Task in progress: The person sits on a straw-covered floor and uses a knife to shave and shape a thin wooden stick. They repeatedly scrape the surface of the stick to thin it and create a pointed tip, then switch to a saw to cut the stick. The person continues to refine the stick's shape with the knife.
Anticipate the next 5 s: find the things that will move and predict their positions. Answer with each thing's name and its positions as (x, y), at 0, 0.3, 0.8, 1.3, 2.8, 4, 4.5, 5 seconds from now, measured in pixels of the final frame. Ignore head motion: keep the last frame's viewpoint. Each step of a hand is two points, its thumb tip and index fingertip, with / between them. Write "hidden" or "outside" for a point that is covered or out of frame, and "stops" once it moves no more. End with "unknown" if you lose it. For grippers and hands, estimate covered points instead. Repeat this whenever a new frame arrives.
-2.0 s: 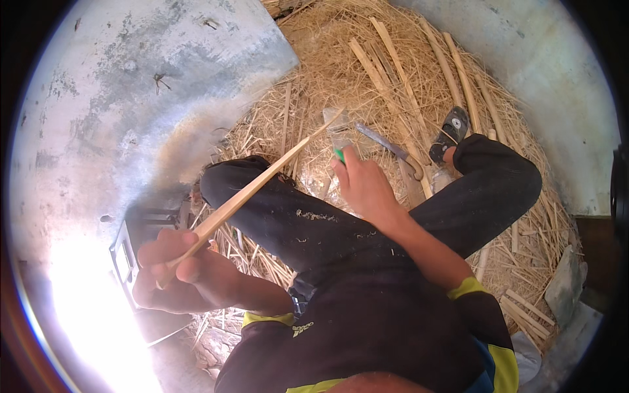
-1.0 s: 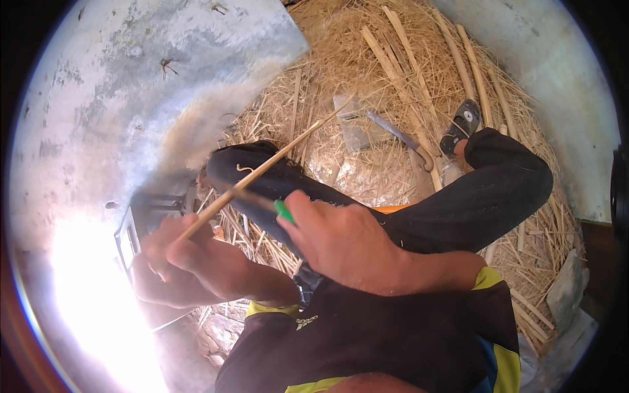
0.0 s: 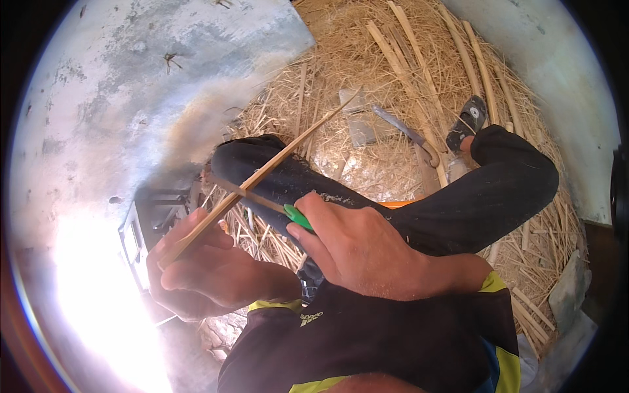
thin bamboo stick: (267, 167) (267, 182) (263, 175) (279, 134) (287, 97) (246, 161) (252, 138) (249, 130)
green-handled knife: (286, 210) (281, 206) (310, 173) (298, 174) (320, 133) (282, 172) (302, 161) (284, 160)
left hand: (158, 257)/(166, 235) (162, 277)/(177, 251) (163, 266)/(190, 250) (172, 258)/(186, 238) (264, 153)/(243, 143) (179, 291)/(173, 262) (222, 184)/(214, 178) (217, 187)/(212, 172)
right hand: (299, 225)/(315, 210) (300, 219)/(315, 208) (310, 195)/(323, 181) (303, 200)/(313, 182) (315, 165)/(326, 155) (290, 193)/(303, 178) (303, 180)/(315, 170) (290, 179)/(302, 170)

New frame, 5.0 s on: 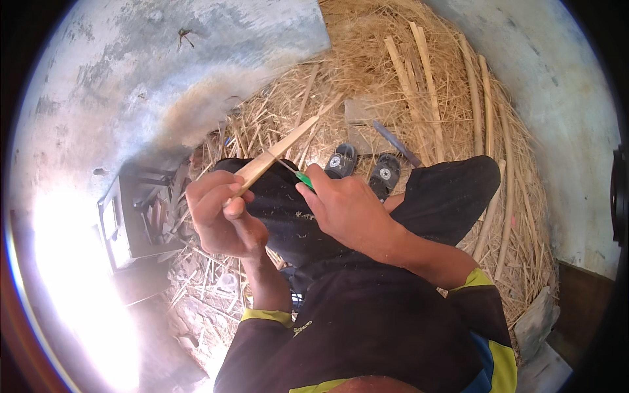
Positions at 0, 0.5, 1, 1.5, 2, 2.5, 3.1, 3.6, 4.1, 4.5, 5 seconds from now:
thin bamboo stick: (281, 147) (283, 142) (291, 134) (294, 136) (298, 132) (285, 135) (264, 126) (272, 139) (274, 150) (285, 159) (270, 155)
green-handled knife: (298, 174) (300, 166) (337, 140) (320, 141) (308, 165) (292, 170) (302, 142) (336, 117) (353, 138) (322, 172) (310, 168)
left hand: (242, 205)/(232, 182) (232, 185)/(234, 177) (242, 167)/(241, 164) (254, 172)/(245, 166) (247, 176)/(245, 181) (228, 175)/(231, 183) (212, 171)/(219, 176) (233, 176)/(236, 187) (238, 188)/(236, 193) (258, 216)/(246, 207) (234, 208)/(232, 205)
right hand: (301, 195)/(314, 188) (303, 179)/(317, 175) (330, 152)/(338, 145) (330, 150)/(338, 146) (315, 177)/(322, 169) (303, 177)/(313, 169) (305, 149)/(315, 145) (334, 126)/(342, 120) (354, 151)/(357, 145) (323, 184)/(327, 176) (305, 186)/(318, 179)

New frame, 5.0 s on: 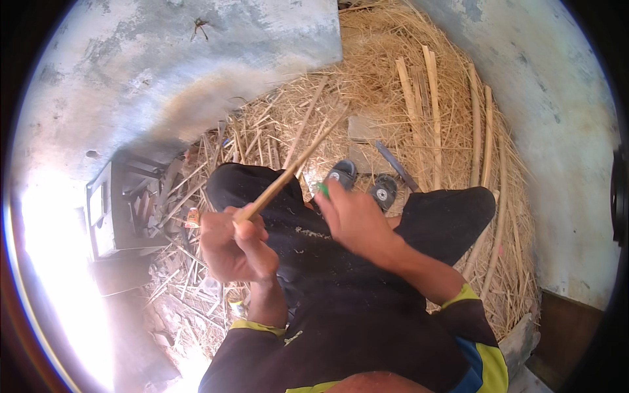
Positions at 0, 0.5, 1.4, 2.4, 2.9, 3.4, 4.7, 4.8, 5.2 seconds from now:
thin bamboo stick: (290, 172) (301, 162) (286, 161) (292, 159) (296, 154) (294, 148) (302, 157) (308, 153) (326, 157)
green-handled knife: (320, 187) (324, 176) (306, 164) (315, 176) (330, 153) (326, 152) (293, 197) (332, 169) (304, 176)
left hand: (246, 225)/(242, 219) (262, 225)/(249, 205) (236, 205)/(234, 196) (243, 202)/(243, 205) (236, 200)/(241, 206) (223, 200)/(230, 200) (252, 201)/(246, 185) (259, 200)/(249, 185) (279, 209)/(263, 189)
right hand: (313, 205)/(326, 199) (320, 199)/(331, 193) (316, 172)/(324, 168) (310, 197)/(322, 190) (319, 175)/(329, 171) (321, 166)/(330, 163) (306, 207)/(320, 203) (324, 193)/(336, 189) (316, 190)/(329, 186)

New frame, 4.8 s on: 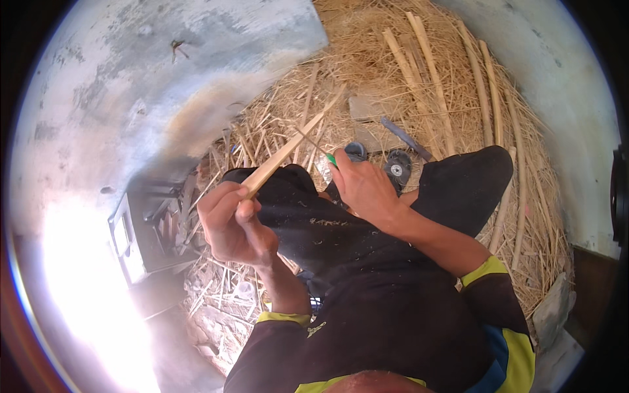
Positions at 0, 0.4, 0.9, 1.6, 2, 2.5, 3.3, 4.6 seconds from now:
thin bamboo stick: (288, 148) (308, 147) (297, 157) (284, 162) (287, 162) (293, 161) (282, 165) (281, 164)
green-handled knife: (328, 156) (300, 169) (294, 173) (319, 170) (294, 204) (293, 205) (318, 184) (302, 176)
left hand: (247, 205)/(240, 192) (266, 210)/(253, 192) (257, 204)/(252, 194) (241, 212)/(245, 209) (251, 211)/(245, 204) (262, 210)/(249, 202) (243, 213)/(239, 200) (230, 211)/(237, 209)
right hand: (325, 182)/(337, 175) (315, 181)/(328, 174) (305, 182)/(314, 173) (318, 194)/(326, 184) (310, 216)/(322, 204) (308, 221)/(322, 212) (330, 199)/(339, 191) (303, 194)/(319, 190)

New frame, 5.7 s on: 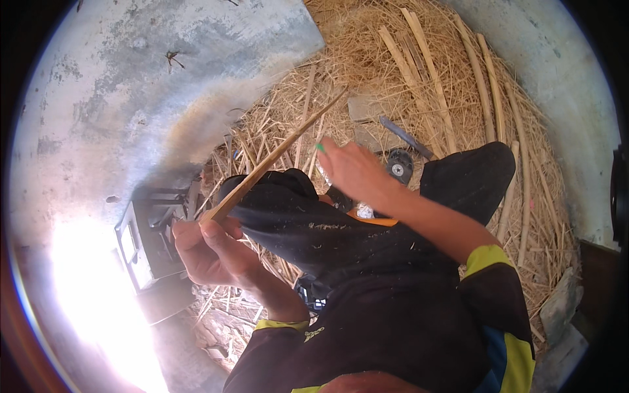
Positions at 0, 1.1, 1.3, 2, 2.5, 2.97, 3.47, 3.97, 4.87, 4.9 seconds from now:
thin bamboo stick: (272, 158) (265, 165) (269, 164) (282, 155) (281, 171) (281, 167) (277, 167) (277, 174) stops
green-handled knife: (319, 146) (285, 186) (282, 189) (298, 178) (379, 144) (289, 200) (317, 166) (303, 173) (286, 186) (290, 179)
left hand: (201, 226)/(215, 224) (214, 219)/(224, 209) (217, 217)/(222, 206) (251, 228)/(242, 208) (226, 240)/(227, 219) (225, 230)/(231, 225) (224, 232)/(231, 228) (233, 233)/(236, 222) (228, 226)/(233, 224) (229, 225)/(234, 222)
right hand: (318, 157)/(328, 153) (288, 200)/(301, 192) (291, 195)/(308, 189) (305, 188)/(319, 185) (373, 153)/(381, 149) (300, 213)/(306, 201) (316, 162)/(325, 175) (308, 170)/(322, 183) (300, 188)/(313, 195) (302, 185)/(315, 192)

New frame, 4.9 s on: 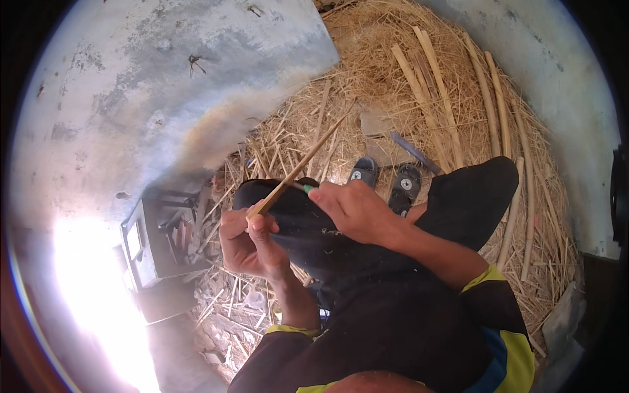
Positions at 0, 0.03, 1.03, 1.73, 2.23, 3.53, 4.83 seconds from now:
thin bamboo stick: (297, 170) (299, 170) (305, 169) (301, 166) (297, 171) (299, 185) (284, 192)
green-handled knife: (306, 188) (310, 181) (307, 186) hidden hidden hidden (291, 215)
left hand: (253, 216)/(255, 216) (254, 215)/(256, 215) (264, 213)/(263, 206) (227, 229)/(238, 226) (225, 237)/(237, 230) (231, 242)/(242, 241) (233, 239)/(245, 244)
right hand: (319, 190)/(330, 198) (322, 187)/(332, 196) (316, 194)/(331, 197) (337, 163)/(348, 175) (345, 149)/(357, 168) (347, 172)/(344, 173) (306, 213)/(325, 221)

